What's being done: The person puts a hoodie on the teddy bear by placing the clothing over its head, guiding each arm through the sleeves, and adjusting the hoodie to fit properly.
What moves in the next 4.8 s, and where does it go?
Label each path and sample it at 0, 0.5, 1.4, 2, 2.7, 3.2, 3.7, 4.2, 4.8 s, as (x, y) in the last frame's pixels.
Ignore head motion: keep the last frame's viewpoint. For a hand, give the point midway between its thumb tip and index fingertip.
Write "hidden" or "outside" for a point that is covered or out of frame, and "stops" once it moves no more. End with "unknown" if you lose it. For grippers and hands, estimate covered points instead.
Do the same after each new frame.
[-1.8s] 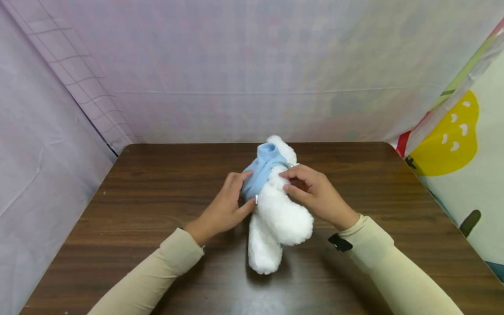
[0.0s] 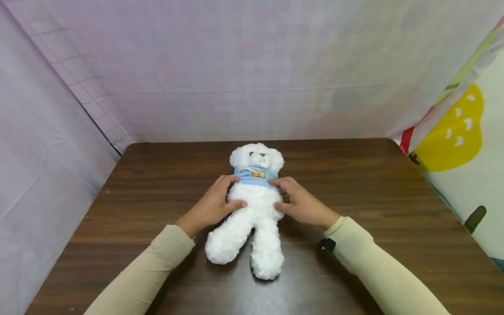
white teddy bear: (255, 203) (261, 200) stops
small light blue hoodie: (255, 176) (258, 174) (265, 184) (265, 187) stops
left hand: (250, 191) (251, 190) (260, 202) (252, 199) (266, 200) (268, 199) stops
right hand: (278, 192) (285, 184) (289, 198) (294, 198) (303, 188) (295, 190) stops

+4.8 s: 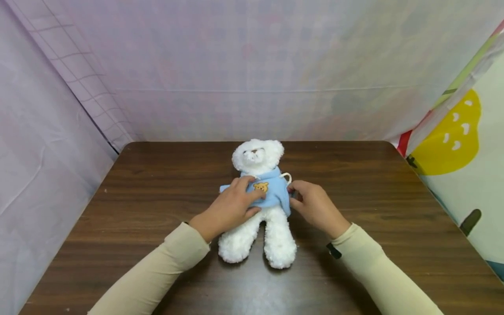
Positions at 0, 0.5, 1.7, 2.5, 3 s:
white teddy bear: (262, 203) (261, 203) (265, 206) (265, 205) (275, 205)
left hand: (270, 202) (256, 204) (271, 201) (254, 185) (261, 193)
right hand: (294, 195) (308, 187) (309, 180) (292, 192) (298, 189)

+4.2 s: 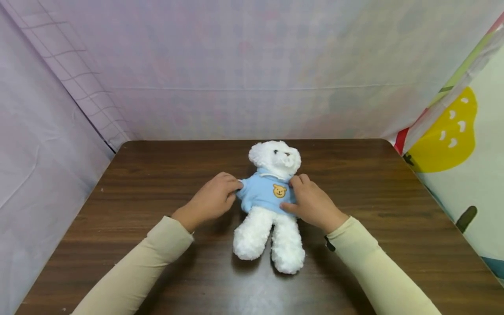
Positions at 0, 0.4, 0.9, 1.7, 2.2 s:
left hand: (248, 189) (257, 196) (258, 194) (250, 190) (236, 181)
right hand: (291, 196) (292, 196) (292, 195) (280, 189) (300, 186)

